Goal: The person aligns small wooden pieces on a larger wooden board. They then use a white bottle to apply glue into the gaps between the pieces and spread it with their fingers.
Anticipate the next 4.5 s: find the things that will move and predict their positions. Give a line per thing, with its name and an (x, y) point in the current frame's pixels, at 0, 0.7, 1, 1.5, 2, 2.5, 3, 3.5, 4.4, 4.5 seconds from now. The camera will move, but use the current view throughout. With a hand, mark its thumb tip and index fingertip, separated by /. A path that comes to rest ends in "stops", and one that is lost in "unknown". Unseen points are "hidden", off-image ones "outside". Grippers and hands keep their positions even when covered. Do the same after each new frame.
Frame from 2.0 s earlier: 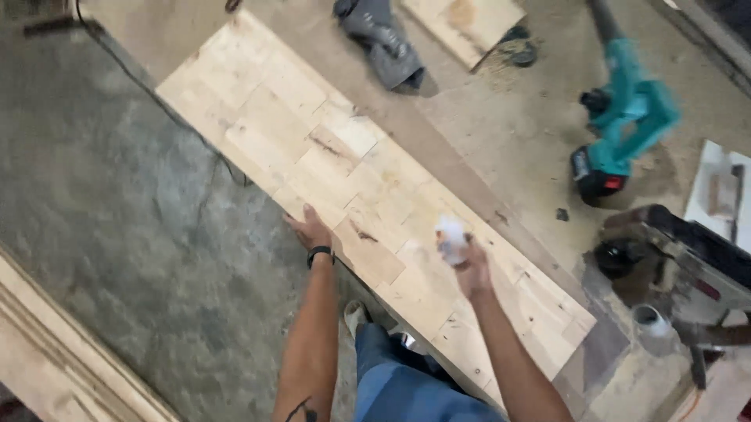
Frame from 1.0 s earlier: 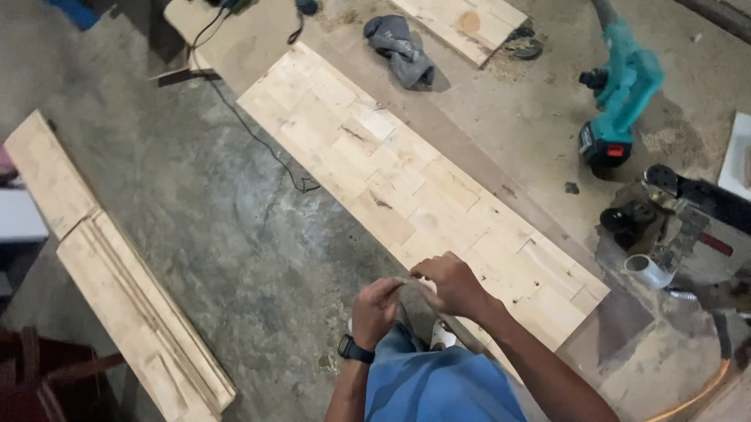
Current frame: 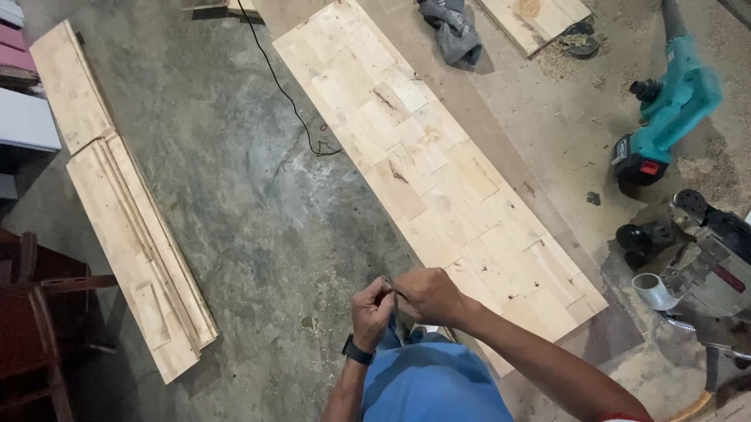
white glue bottle: hidden (370, 324) (370, 286) (413, 256) (464, 188) (467, 176) stops
small sandpaper piece: (393, 288) (371, 285) hidden hidden hidden hidden hidden hidden hidden hidden
left hand: (391, 292)/(384, 304) (368, 290)/(368, 299) (357, 253)/(361, 260) (390, 198)/(387, 186) (382, 200)/(380, 211) (381, 202)/(375, 216) (382, 204)/(374, 216) (381, 204)/(373, 213) (383, 203)/(381, 213) (383, 203)/(381, 213)
right hand: (398, 291)/(409, 299) (435, 233)/(437, 242) (393, 311)/(388, 285) (401, 268)/(421, 243) (459, 192)/(472, 183) (464, 173)/(471, 174) (464, 170)/(470, 175) (467, 169)/(471, 176) stops

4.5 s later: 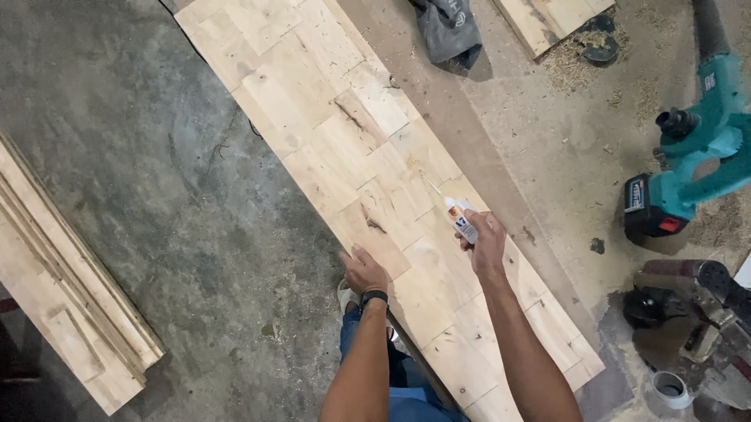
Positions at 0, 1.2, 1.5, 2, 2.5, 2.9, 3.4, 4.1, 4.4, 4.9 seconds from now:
right hand: (467, 211)/(469, 219) (472, 208)/(476, 216) (473, 205)/(478, 215) (472, 203)/(477, 213) (471, 202)/(478, 212) (471, 202)/(479, 212) (471, 201)/(479, 210) (451, 220)/(457, 227) stops

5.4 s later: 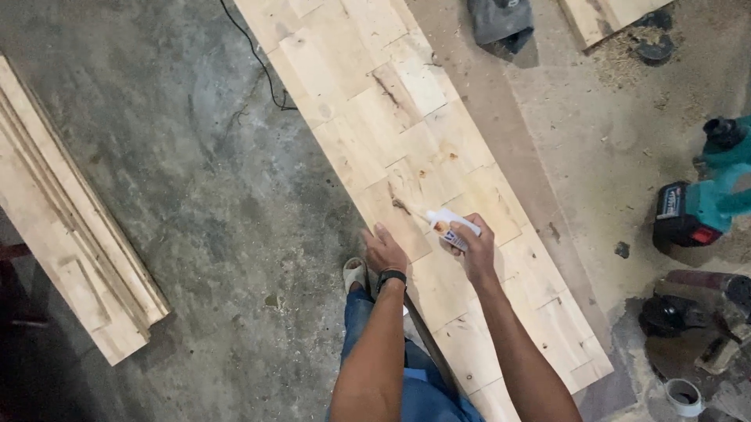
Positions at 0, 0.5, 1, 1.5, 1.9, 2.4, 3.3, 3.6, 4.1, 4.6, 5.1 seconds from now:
white glue bottle: (452, 229) (436, 231) (436, 231) (435, 231) (436, 231) (441, 233) (582, 271) (592, 277) (595, 277) (585, 276) (598, 283)
left hand: (376, 224)/(363, 230) (372, 228)/(364, 229) (373, 230)/(364, 231) (372, 230)/(364, 230) (371, 230)/(362, 230) (372, 229)/(364, 231) (362, 229)/(353, 230) (393, 230)/(382, 201) (563, 10)/(558, 6) (571, 5)/(566, 14) (471, 212)/(468, 217)
right hand: (451, 223)/(455, 227) (434, 227)/(442, 231) (430, 225)/(440, 228) (429, 225)/(439, 228) (432, 225)/(440, 227) (432, 226)/(439, 227) (547, 257)/(595, 267) (557, 263)/(590, 279) (559, 269)/(604, 294) (549, 264)/(577, 280) (570, 271)/(599, 281)

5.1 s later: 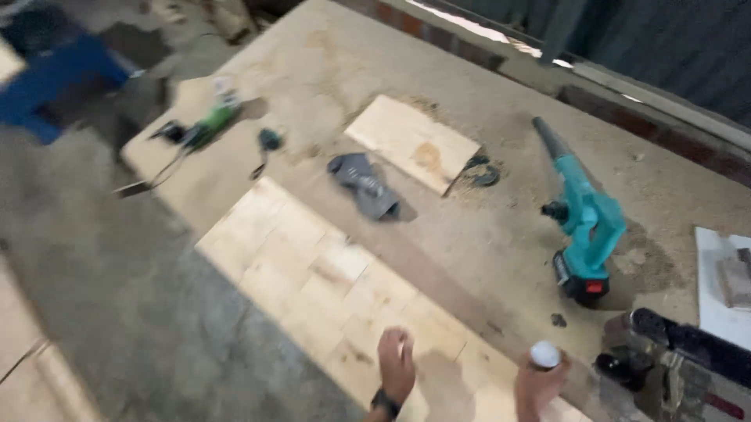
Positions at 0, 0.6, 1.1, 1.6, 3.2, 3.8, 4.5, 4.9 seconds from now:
white glue bottle: (544, 355) (586, 357) stops
long patchwork wooden board: (381, 328) (381, 328) (392, 337) (413, 353) (375, 344) (406, 306) stops
left hand: (407, 338)/(409, 342) outside outside outside outside outside (355, 325)/(354, 327) (362, 319)/(358, 322)
right hand: (530, 351)/(558, 350) (551, 392)/(574, 385) outside/(557, 417) outside outside (536, 407)/(545, 382) (503, 387)/(526, 371) (499, 382)/(522, 366)

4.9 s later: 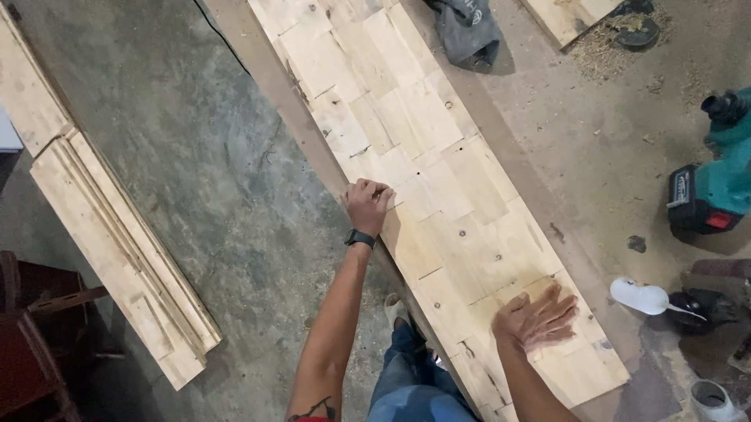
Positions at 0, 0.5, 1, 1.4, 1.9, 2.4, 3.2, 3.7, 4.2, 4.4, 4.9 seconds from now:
white glue bottle: (641, 297) (641, 297) (641, 297) (641, 297) (641, 297) (641, 297) (641, 297) (641, 297) (641, 297) (641, 297) (620, 279)
left hand: (392, 190)/(386, 192) (385, 191)/(388, 188) (392, 188)/(385, 191) (387, 194)/(391, 190) (396, 183)/(385, 192) (386, 185)/(372, 183) (387, 206)/(385, 183) (396, 209)/(385, 183) (382, 235)/(356, 230) (368, 237)/(361, 236) (371, 236)/(363, 237)
right hand: (529, 293)/(558, 285) (529, 291)/(557, 285) (528, 290)/(557, 283) (527, 291)/(556, 285) (527, 290)/(557, 284) (527, 291)/(556, 283) (528, 290)/(555, 284) (528, 290)/(556, 284) (531, 297)/(564, 293) (589, 308)/(640, 338) (590, 268)/(641, 287)

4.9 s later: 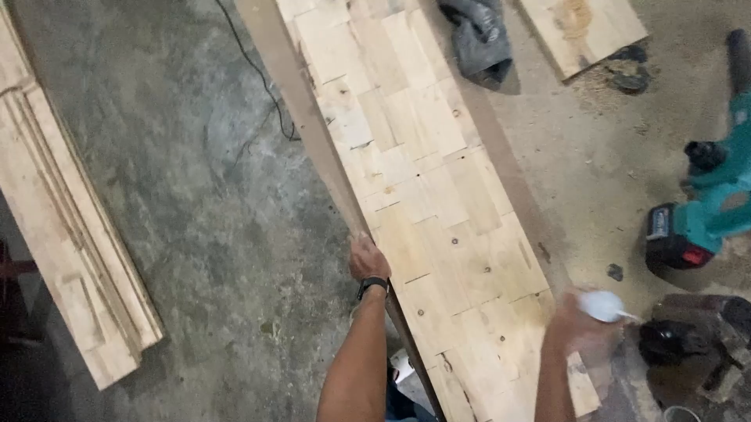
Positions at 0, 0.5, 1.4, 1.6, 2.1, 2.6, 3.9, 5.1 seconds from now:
white glue bottle: (601, 306) (465, 239) (447, 217) (446, 215) (444, 212) (444, 209) (488, 241) (527, 254)
gray cloth dust bag: (479, 39) (479, 39) (479, 39) (479, 39) (479, 39) (479, 39) (479, 39) (479, 23)
left hand: (361, 234)/(350, 236) (361, 234)/(356, 238) (361, 236)/(354, 240) (362, 236)/(355, 240) (362, 236)/(354, 241) (364, 237)/(354, 242) (363, 236)/(358, 239) (513, 90)/(517, 85)
right hand: (570, 294)/(616, 317) (463, 249)/(481, 236) (447, 217)/(458, 220) (448, 215)/(458, 219) (446, 211)/(457, 215) (447, 208)/(457, 213) (479, 255)/(509, 240) (495, 251)/(528, 250)

